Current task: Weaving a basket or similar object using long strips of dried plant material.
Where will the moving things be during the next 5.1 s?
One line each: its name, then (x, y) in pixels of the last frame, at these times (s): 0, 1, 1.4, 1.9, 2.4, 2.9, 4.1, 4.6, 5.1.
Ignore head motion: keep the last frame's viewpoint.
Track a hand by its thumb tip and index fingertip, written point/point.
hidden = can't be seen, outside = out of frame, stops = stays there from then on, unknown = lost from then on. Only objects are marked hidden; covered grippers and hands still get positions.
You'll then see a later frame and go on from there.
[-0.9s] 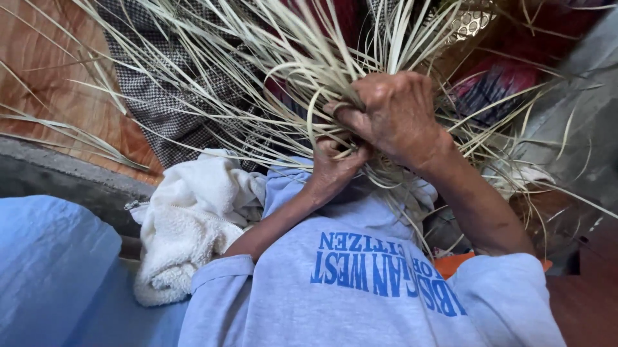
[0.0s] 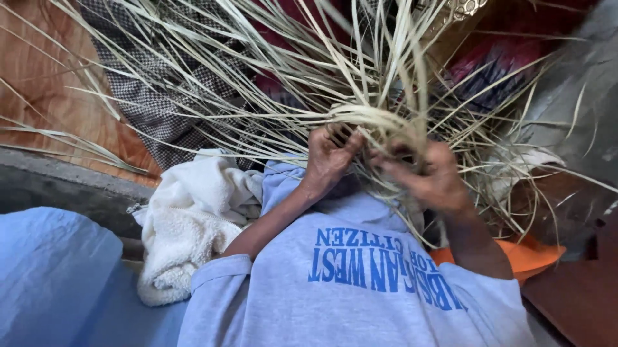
partly woven straw basket with long loose strips: (372, 130) (376, 117) (379, 111) (369, 114) (371, 112) (375, 112) (372, 111) (371, 112) (379, 112)
left hand: (361, 135)/(358, 143) (371, 133)/(364, 146) (378, 124)/(375, 92) outside (147, 59)/(197, 74) (349, 152)/(355, 144) (337, 134)/(340, 144) (342, 135)/(335, 133) (339, 152)/(337, 147)
right hand: (376, 166)/(379, 158) (372, 161)/(391, 123) (367, 165)/(389, 124) (358, 170)/(393, 121) (359, 172)/(390, 120) (360, 171)/(389, 121) (357, 166)/(386, 118) (357, 169)/(386, 120) (354, 155)/(356, 137)

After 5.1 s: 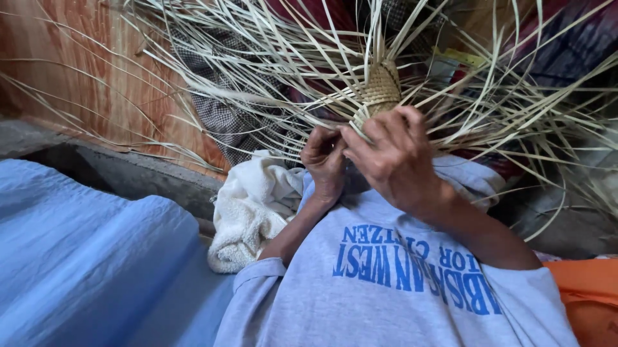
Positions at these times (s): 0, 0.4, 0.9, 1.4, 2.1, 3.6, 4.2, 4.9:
partly woven straw basket with long loose strips: (377, 94) (378, 95) (378, 93) (376, 96) (374, 99) (375, 126) (375, 82) (376, 79)
left hand: (345, 140)/(341, 136) (352, 133)/(345, 129) (347, 136)/(338, 135) (355, 138)/(348, 133) (339, 126)/(342, 140) (277, 76)/(318, 71) (264, 37)/(266, 25) (322, 128)/(319, 112)
right hand: (347, 142)/(345, 124) (343, 153)/(357, 156) (341, 134)/(344, 126) (331, 158)/(335, 154) (512, 104)/(551, 65) (386, 191)/(390, 188) (378, 134)/(387, 134) (381, 135)/(391, 134)

